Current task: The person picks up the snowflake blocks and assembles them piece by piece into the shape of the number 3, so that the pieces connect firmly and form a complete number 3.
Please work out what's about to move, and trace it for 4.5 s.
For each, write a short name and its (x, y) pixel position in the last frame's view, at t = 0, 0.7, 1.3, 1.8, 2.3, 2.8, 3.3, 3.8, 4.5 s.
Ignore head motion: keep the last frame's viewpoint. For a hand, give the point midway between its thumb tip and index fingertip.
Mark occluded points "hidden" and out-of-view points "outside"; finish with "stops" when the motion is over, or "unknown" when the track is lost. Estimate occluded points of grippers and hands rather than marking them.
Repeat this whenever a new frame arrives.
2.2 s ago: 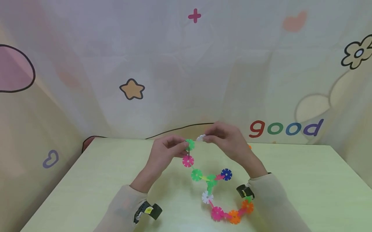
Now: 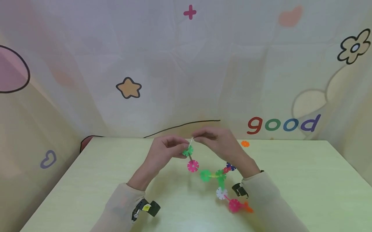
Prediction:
orange snowflake block: (245, 144) (245, 144) (244, 144) (244, 147) (221, 127) (199, 131) (195, 134) (193, 135) (188, 140)
right hand: (196, 137) (233, 130) (241, 143) (241, 143) (223, 125) (203, 128) (198, 131) (196, 134) (192, 136)

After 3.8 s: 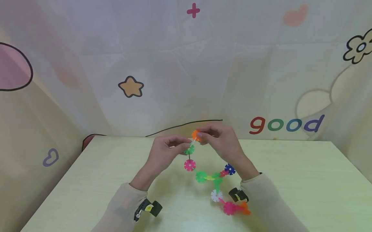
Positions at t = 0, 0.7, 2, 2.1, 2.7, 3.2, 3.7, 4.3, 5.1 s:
white snowflake block: (192, 142) (188, 147) (186, 148) stops
orange snowflake block: (196, 135) (191, 140) stops
orange snowflake block: (234, 142) (234, 142) (233, 142) (233, 142) (234, 145) (221, 128) (201, 135) (199, 138) (196, 139)
right hand: (198, 133) (195, 135) (232, 139) (232, 140) (233, 144) (222, 126) (205, 136) (201, 139) (200, 140)

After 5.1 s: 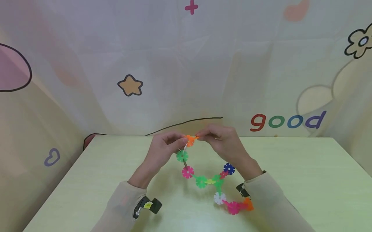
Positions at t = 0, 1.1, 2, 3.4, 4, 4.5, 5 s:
multicolored snowflake block assembly: (217, 181) (212, 174) (212, 167) (218, 156) (216, 157) stops
white snowflake block: (185, 148) (179, 143) (178, 141) hidden hidden hidden hidden
orange snowflake block: (189, 140) (183, 136) (181, 135) (180, 142) (180, 149) (181, 154) (182, 154)
orange snowflake block: (195, 137) (190, 133) (188, 131) (186, 143) (182, 151) (183, 160) (183, 160)
left hand: (189, 139) (183, 134) (182, 133) (183, 140) (183, 146) (182, 151) (182, 147)
right hand: (200, 138) (243, 162) (245, 162) (240, 162) (234, 177) (231, 185) (231, 176)

